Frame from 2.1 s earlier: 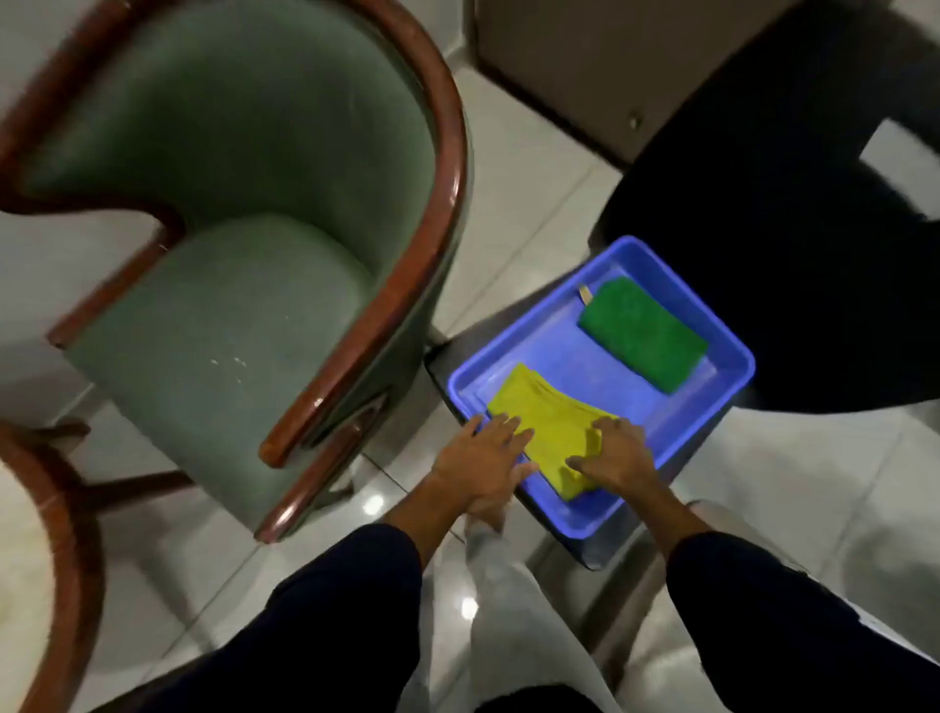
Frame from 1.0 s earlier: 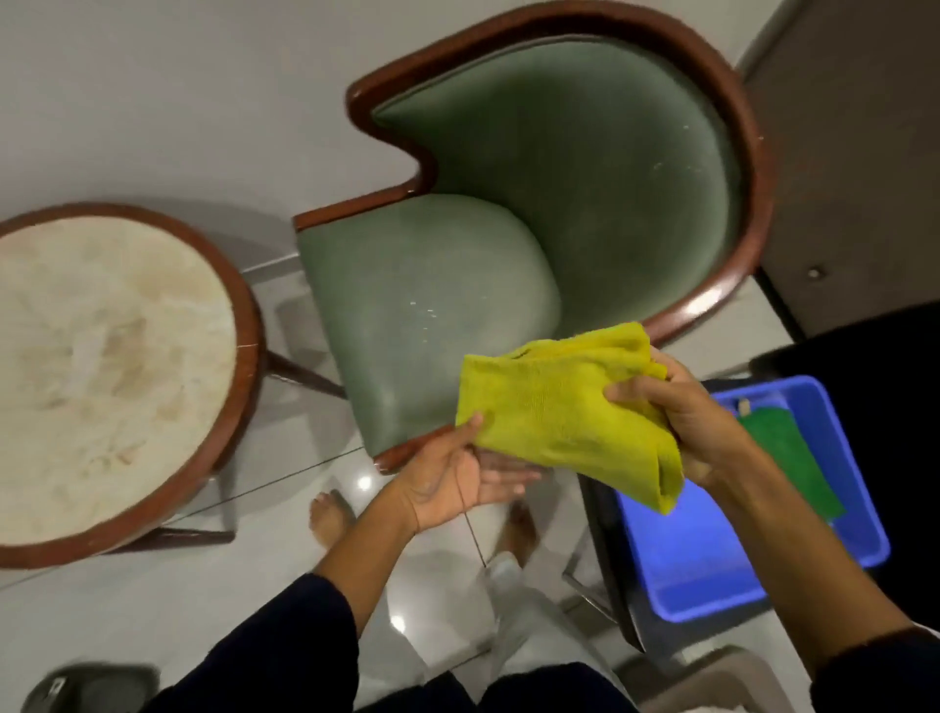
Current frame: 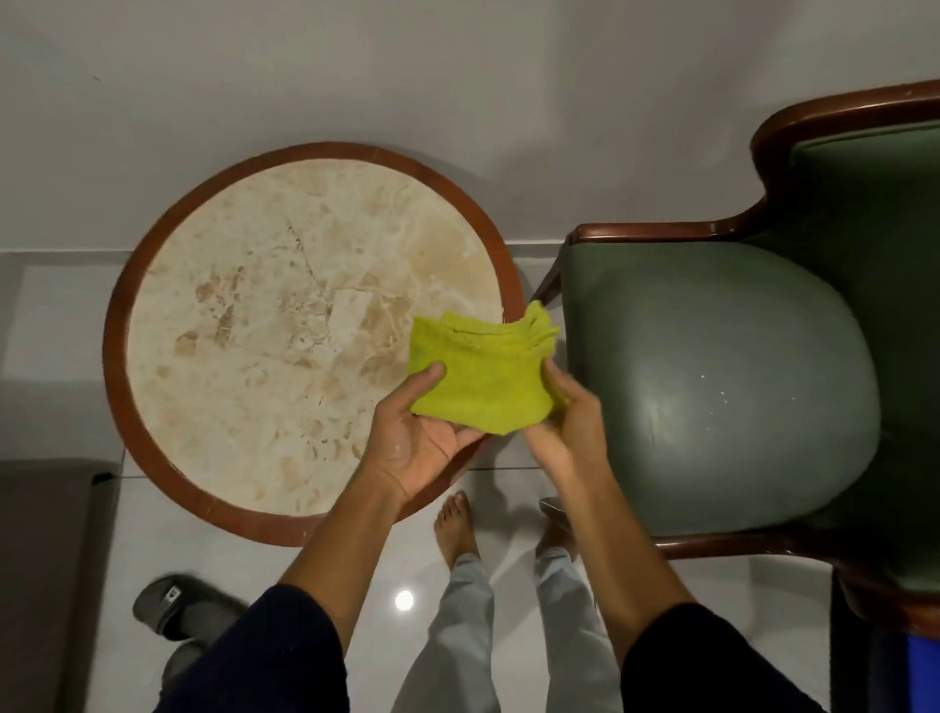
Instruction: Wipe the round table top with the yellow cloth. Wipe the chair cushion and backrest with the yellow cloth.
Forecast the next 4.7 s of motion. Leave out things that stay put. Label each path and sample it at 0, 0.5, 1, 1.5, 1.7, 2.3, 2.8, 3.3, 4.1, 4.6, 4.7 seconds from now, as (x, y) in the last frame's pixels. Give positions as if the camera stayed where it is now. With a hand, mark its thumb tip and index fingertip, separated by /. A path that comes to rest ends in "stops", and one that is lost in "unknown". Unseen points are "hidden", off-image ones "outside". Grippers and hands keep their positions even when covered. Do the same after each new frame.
yellow cloth: (482, 373) (474, 396) (458, 226) (409, 388) (409, 371) (580, 432) (716, 426) (828, 366) (778, 466) (642, 393) (645, 406)
left hand: (453, 371)/(469, 349) (370, 364)/(355, 348) (366, 340)/(345, 311) (360, 338)/(348, 310) (325, 307)/(336, 303) (549, 431)/(555, 397) (629, 350)/(626, 332) (559, 334)/(545, 303) (564, 333)/(545, 321) (596, 349)/(584, 330) (628, 373)/(629, 339)
right hand: (539, 357)/(524, 340) (458, 394)/(511, 378) (443, 232)/(471, 205) (394, 418)/(384, 372) (428, 357)/(454, 320) (609, 400)/(629, 391) (743, 378)/(781, 373) (808, 339)/(835, 329) (762, 435)/(796, 430) (646, 409)/(699, 391) (650, 436)/(697, 430)

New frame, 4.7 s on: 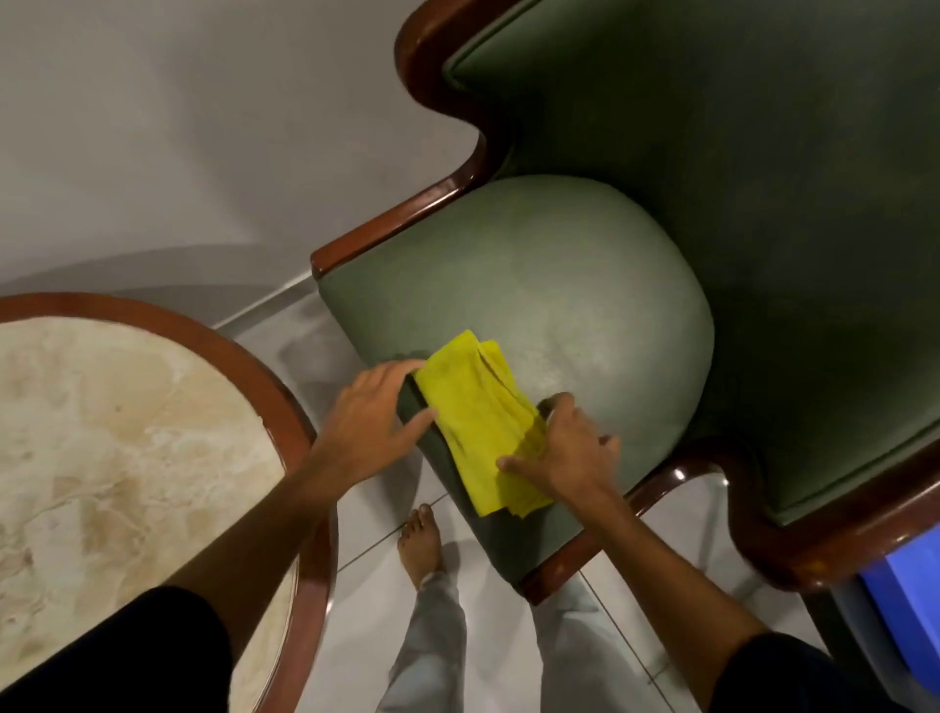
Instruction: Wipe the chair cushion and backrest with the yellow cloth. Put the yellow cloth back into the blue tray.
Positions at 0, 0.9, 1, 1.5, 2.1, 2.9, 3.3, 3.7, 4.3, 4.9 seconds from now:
yellow cloth: (482, 423) outside outside outside outside outside (699, 74) (586, 181) (682, 348) hidden
left hand: (435, 412)/(422, 367) outside outside (688, 35)/outside (721, 12)/outside (736, 2)/outside outside (591, 292)/(543, 251) (695, 390)/(673, 421) unknown
right hand: (500, 457)/(546, 414) outside outside outside outside/(905, 8) (882, 112)/(921, 14) (694, 109)/(669, 105) (576, 211)/(559, 177) (718, 312)/(694, 317) outside

